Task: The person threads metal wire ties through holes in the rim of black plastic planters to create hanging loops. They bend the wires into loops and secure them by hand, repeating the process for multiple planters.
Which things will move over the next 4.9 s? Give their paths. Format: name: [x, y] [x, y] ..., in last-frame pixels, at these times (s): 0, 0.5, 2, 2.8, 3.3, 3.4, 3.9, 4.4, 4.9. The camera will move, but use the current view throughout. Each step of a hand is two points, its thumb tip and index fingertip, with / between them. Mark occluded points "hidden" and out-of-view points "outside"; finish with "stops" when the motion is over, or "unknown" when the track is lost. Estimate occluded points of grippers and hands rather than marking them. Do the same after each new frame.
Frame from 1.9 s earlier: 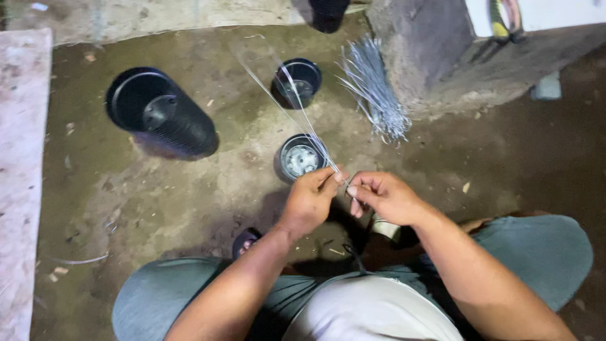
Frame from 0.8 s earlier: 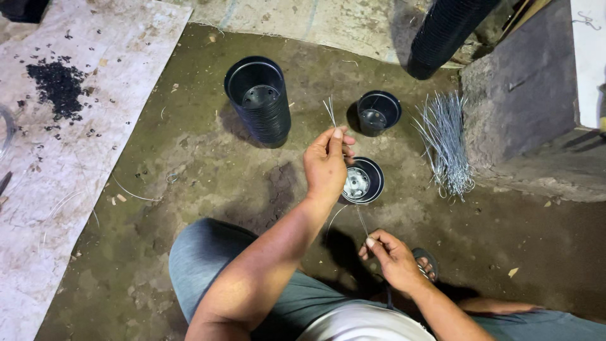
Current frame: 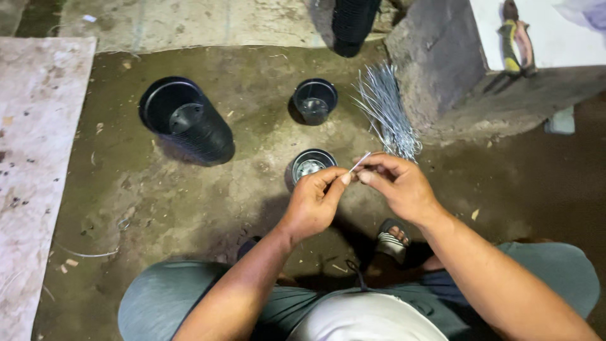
three-strand metal wire hanger: [354, 169] [358, 179] [327, 204] [325, 205] [324, 205] [324, 205] [347, 184] [338, 182] [341, 165]
left hand: [347, 179]/[355, 179] [354, 189]/[356, 189] [357, 196]/[360, 190] [356, 200]/[358, 195] [355, 200]/[358, 194] [354, 200]/[358, 195] [349, 183]/[353, 176] [334, 189]/[336, 180] [332, 177]/[329, 166]
right hand: [365, 176]/[360, 169] [367, 175]/[368, 174] [371, 194]/[366, 185] [366, 197]/[366, 189] [365, 198]/[365, 189] [366, 199]/[366, 190] [351, 183]/[360, 181] [398, 154]/[409, 133] [363, 177]/[364, 172]

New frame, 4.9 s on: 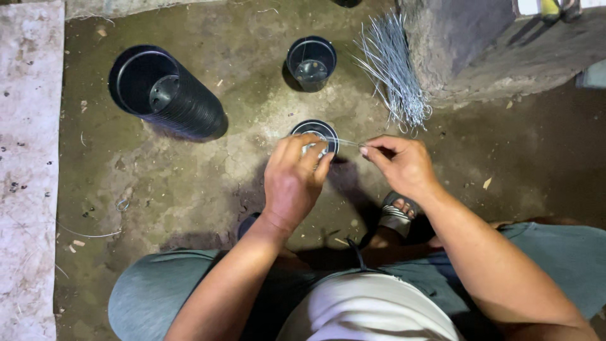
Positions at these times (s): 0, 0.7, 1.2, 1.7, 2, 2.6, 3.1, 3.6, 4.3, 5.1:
three-strand metal wire hanger: [339, 141] [329, 157] [340, 175] [342, 170] [341, 155] [339, 158] [325, 154] [319, 130] [413, 56] [399, 34]
left hand: [328, 157]/[324, 145] [309, 141]/[308, 126] [331, 151]/[332, 134] [331, 153]/[337, 135] [331, 153]/[332, 143] [331, 153]/[333, 138] [298, 131]/[300, 115] [290, 115]/[290, 99] [333, 168]/[323, 154] [330, 158]/[328, 159]
right hand: [365, 152]/[366, 146] [342, 175]/[341, 167] [351, 163]/[350, 166] [361, 157]/[360, 164] [359, 168]/[357, 170] [356, 172]/[348, 168] [354, 183]/[350, 179] [377, 190]/[373, 185] [391, 154]/[385, 147] [380, 156]/[373, 151]

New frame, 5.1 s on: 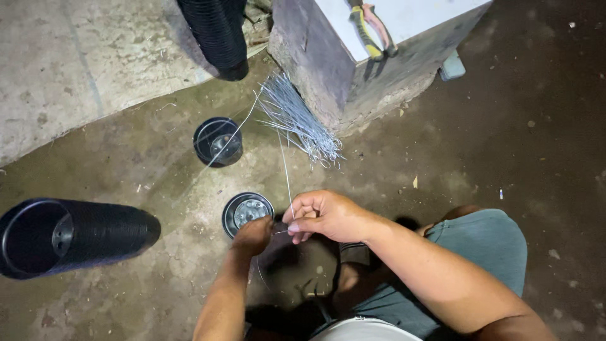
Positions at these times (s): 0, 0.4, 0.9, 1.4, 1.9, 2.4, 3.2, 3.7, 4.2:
three-strand metal wire hanger: [265, 118] [260, 121] [267, 106] [261, 122] [205, 130] [204, 141] [216, 142] [202, 160] [203, 161]
black plastic planter: [248, 215] [249, 211] [252, 235] [246, 237] [258, 264] [243, 271] [231, 273] [231, 269] [255, 295]
left hand: [270, 223]/[270, 223] [267, 229]/[268, 222] [255, 231]/[251, 234] [246, 223]/[245, 215] [258, 236]/[258, 224] [263, 244]/[261, 231] [263, 245]/[260, 231] [273, 247]/[266, 234] [269, 243]/[265, 232]
right hand: [293, 227]/[286, 223] [290, 227]/[283, 224] [295, 211]/[289, 204] [293, 214]/[287, 206] [279, 231]/[274, 220] [276, 236]/[271, 224] [277, 232]/[272, 221] [275, 240]/[267, 228] [274, 248]/[263, 227]

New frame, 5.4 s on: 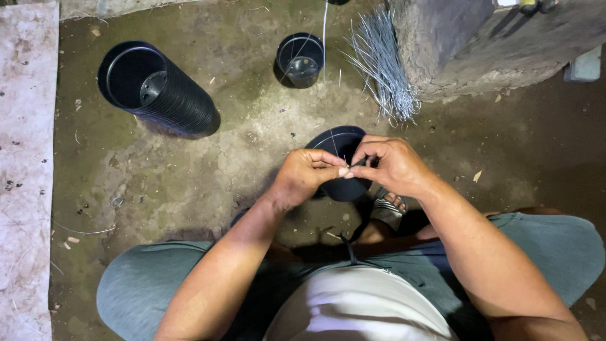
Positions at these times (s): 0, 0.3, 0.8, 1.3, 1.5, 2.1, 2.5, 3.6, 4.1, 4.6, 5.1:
three-strand metal wire hanger: [324, 47] [322, 58] [329, 60] [326, 71] [320, 78] [334, 77] [341, 78] [360, 65] [343, 57] [290, 52] [303, 64]
black plastic planter: [341, 164] [342, 169] [344, 186] [337, 182] [335, 183] [330, 192] [329, 195] [339, 202] [333, 209] [325, 196] [346, 184]
left hand: [344, 171]/[346, 165] [347, 167]/[345, 161] [346, 165]/[346, 160] [339, 158]/[340, 160] [338, 161]/[335, 161] [341, 168]/[340, 169] [342, 167]/[339, 170] [331, 158]/[333, 157] [312, 144]/[318, 146] [284, 129]/[292, 131] [317, 148]/[303, 125]
right hand: [351, 175]/[355, 164] [355, 173]/[355, 163] [354, 171]/[352, 164] [348, 174]/[346, 168] [346, 174]/[349, 170] [345, 178]/[349, 179] [346, 189]/[346, 184] [364, 143]/[370, 130] [362, 138]/[368, 134] [373, 132]/[369, 135] [374, 129]/[372, 131]

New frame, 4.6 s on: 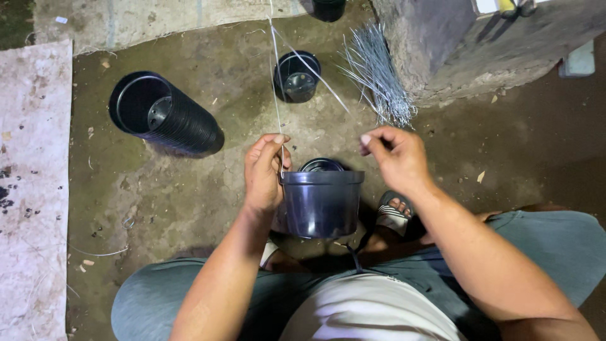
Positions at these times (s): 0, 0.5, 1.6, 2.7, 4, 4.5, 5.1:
three-strand metal wire hanger: [278, 66] [291, 77] [288, 83] [312, 78] [304, 88] [287, 91] [293, 87]
black plastic planter: [321, 202] [341, 189] [337, 171] [329, 161] [335, 184] [325, 184] [322, 195]
left hand: [278, 139]/[286, 141] [310, 156]/[295, 135] [327, 160]/[329, 150] [337, 174]/[336, 164] [337, 172]/[342, 165] [329, 164]/[328, 163] [336, 171]/[335, 168]
right hand: [364, 137]/[361, 140] [364, 135]/[363, 136] [354, 150]/[349, 144] [345, 170]/[352, 160] [351, 171]/[350, 171] [341, 183]/[342, 176] [336, 181]/[343, 179]

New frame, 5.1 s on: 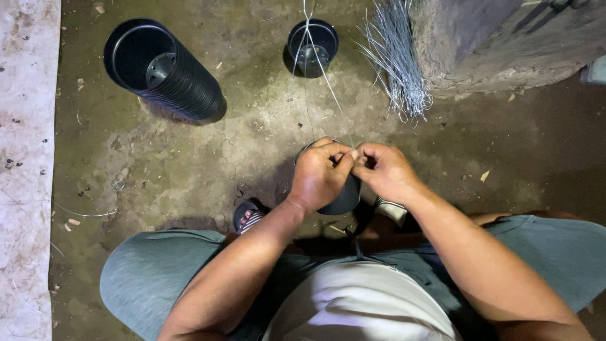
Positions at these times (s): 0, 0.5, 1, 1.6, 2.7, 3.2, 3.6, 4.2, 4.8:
three-strand metal wire hanger: [317, 62] [321, 53] [324, 63] [327, 140] [328, 120] [336, 61] [318, 24] [310, 24] [311, 48]
black plastic planter: [334, 180] [342, 175] [344, 165] [340, 141] [341, 133] [339, 72] [320, 36] [319, 33] [320, 52]
left hand: [353, 157]/[352, 153] [351, 154]/[350, 152] [338, 152]/[339, 152] [277, 96]/[263, 77] [286, 98]/[259, 60] [278, 96]/[246, 45] [248, 86]/[219, 41] [248, 89]/[226, 55] [261, 96]/[247, 64]
right hand: [350, 167]/[357, 166] [354, 176]/[350, 171] [369, 181]/[367, 165] [361, 180]/[348, 168] [358, 168]/[351, 159] [334, 108]/[337, 106] [311, 68]/[318, 65] [309, 66]/[311, 64] [312, 80]/[316, 79]

